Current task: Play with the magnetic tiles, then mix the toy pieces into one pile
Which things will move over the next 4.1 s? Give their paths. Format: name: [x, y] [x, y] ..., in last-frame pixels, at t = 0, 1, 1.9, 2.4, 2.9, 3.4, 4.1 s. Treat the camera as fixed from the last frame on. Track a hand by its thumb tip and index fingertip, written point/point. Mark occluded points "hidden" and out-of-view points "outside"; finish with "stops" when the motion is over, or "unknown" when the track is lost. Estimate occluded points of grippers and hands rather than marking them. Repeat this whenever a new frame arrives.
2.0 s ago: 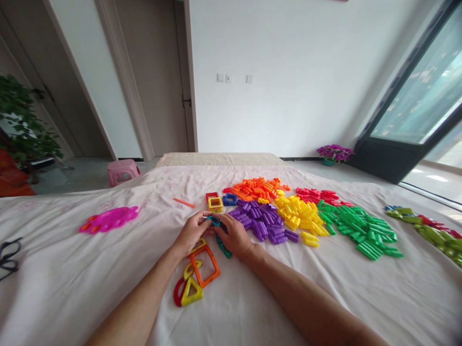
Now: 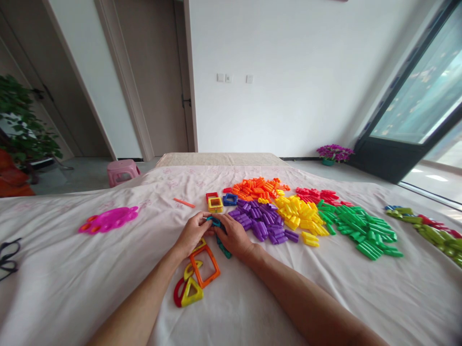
blue semicircle tile: [214, 221] [215, 218] [214, 221] [205, 218] [205, 220] stops
purple and green triangle tile: hidden hidden hidden [225, 235] [223, 228] [225, 220] [226, 220]
left hand: [215, 220]/[214, 216] [214, 219]/[213, 216] [214, 223]/[213, 217] [205, 217]/[206, 213] [203, 224]/[205, 216] [205, 224]/[207, 216] [206, 224]/[209, 218]
right hand: [217, 228]/[211, 215] [220, 226]/[216, 213] [217, 227]/[212, 215] [225, 219]/[220, 216] [228, 225]/[219, 219] [229, 217]/[218, 211] [232, 216]/[222, 215]

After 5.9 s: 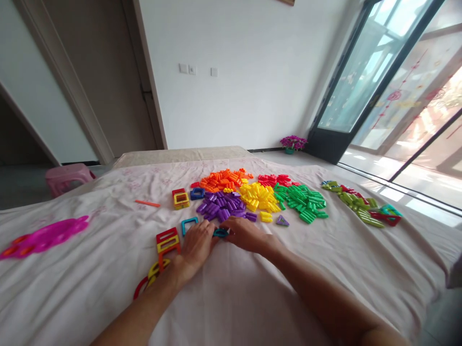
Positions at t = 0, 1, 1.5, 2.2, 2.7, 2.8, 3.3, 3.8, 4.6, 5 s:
teal square and triangle tiles: [190, 227] [185, 227] [187, 227] [184, 224] [185, 217] stops
red and yellow rectangular tiles: [167, 240] [167, 240] [167, 240] [167, 240] [168, 238] [168, 236] [166, 230] [182, 229] stops
orange curved frame tile: [170, 258] [170, 258] [170, 258] [170, 258] [171, 264] [171, 265] [171, 271] stops
left hand: [216, 235]/[216, 234] [157, 225]/[161, 223] [170, 227]/[177, 223] [164, 219]/[169, 218] [172, 238]/[174, 229] [172, 237]/[171, 229] [172, 228]/[171, 223] [177, 227]/[184, 221] [182, 229]/[185, 222] [178, 224]/[184, 221]
right hand: [226, 237]/[220, 233] [188, 239]/[188, 235] [192, 219]/[188, 220] [190, 227]/[189, 231] [180, 251]/[174, 249] [180, 253]/[175, 252] [186, 235]/[179, 225] [185, 230]/[183, 218] [185, 236]/[182, 217] [184, 236]/[180, 219]

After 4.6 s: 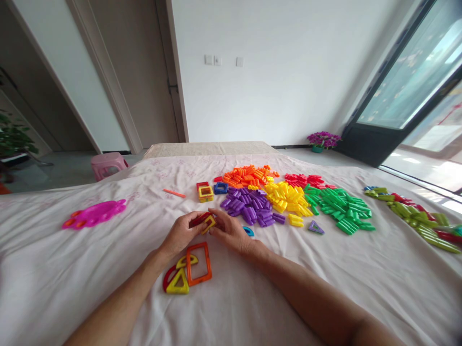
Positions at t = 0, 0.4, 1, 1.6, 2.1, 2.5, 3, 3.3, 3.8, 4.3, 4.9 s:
left hand: [209, 224]/[211, 216] [205, 218]/[211, 215] [202, 214]/[208, 213] [202, 216]/[205, 212] [203, 216]/[206, 212] [205, 219]/[209, 215] [204, 219]/[209, 219] [204, 219]/[208, 219] [205, 220]/[209, 222] [207, 220]/[209, 225] [213, 229]/[212, 218]
right hand: [211, 231]/[209, 211] [210, 230]/[207, 213] [212, 227]/[206, 216] [214, 231]/[205, 218] [213, 231]/[205, 220] [213, 230]/[205, 218] [212, 230]/[205, 221] [212, 229]/[205, 221] [212, 231]/[205, 215] [211, 232]/[207, 214] [214, 225]/[211, 214]

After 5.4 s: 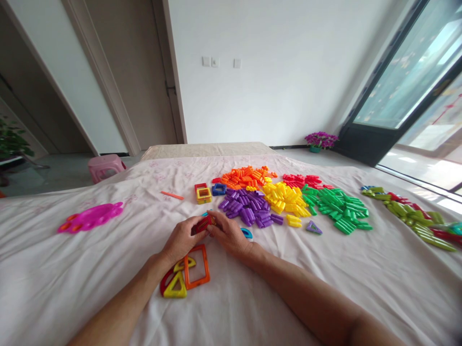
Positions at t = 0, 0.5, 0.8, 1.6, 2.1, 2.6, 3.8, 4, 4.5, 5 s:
red and yellow rectangular tiles: [202, 225] [202, 225] [202, 225] [203, 226] [203, 226] [203, 226] [205, 225] [190, 210] [196, 177] hidden
left hand: [209, 229]/[209, 219] [209, 230]/[209, 220] [209, 231]/[209, 219] [208, 232]/[209, 220] [208, 233]/[208, 220] [207, 233]/[209, 221] [206, 231]/[208, 220] [196, 215]/[193, 209] [199, 182]/[195, 181] unknown
right hand: [210, 227]/[207, 213] [211, 225]/[207, 218] [212, 222]/[206, 218] [211, 222]/[206, 220] [212, 221]/[206, 221] [213, 222]/[206, 221] [209, 228]/[206, 218] [213, 228]/[205, 215] [209, 239]/[196, 238] [208, 241]/[196, 241]

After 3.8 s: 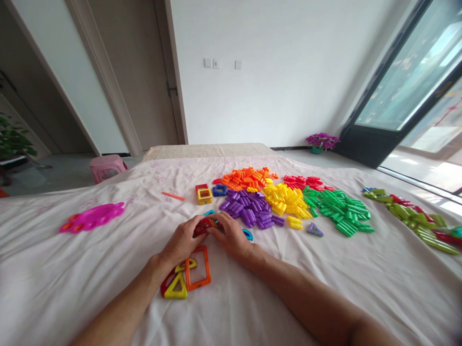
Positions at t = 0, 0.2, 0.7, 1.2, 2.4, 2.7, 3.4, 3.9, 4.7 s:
red and yellow rectangular tiles: [206, 226] [191, 211] [197, 178] hidden [197, 181] stops
orange curved frame tile: [199, 268] [199, 268] [199, 268] [199, 268] [199, 268] [199, 268] [215, 254] stops
yellow and red semicircle tile: [186, 265] [186, 265] [186, 265] [186, 265] [186, 265] [186, 265] [207, 250] [201, 240] [194, 214]
left hand: [207, 232]/[209, 221] [196, 215]/[194, 210] [200, 183]/[196, 182] unknown
right hand: [209, 229]/[207, 219] [214, 229]/[206, 215] [210, 240]/[197, 239] [208, 242]/[196, 242] [200, 251]/[197, 250] [199, 259]/[197, 256] [205, 249]/[207, 243] [204, 245]/[208, 243] [204, 245]/[206, 245]

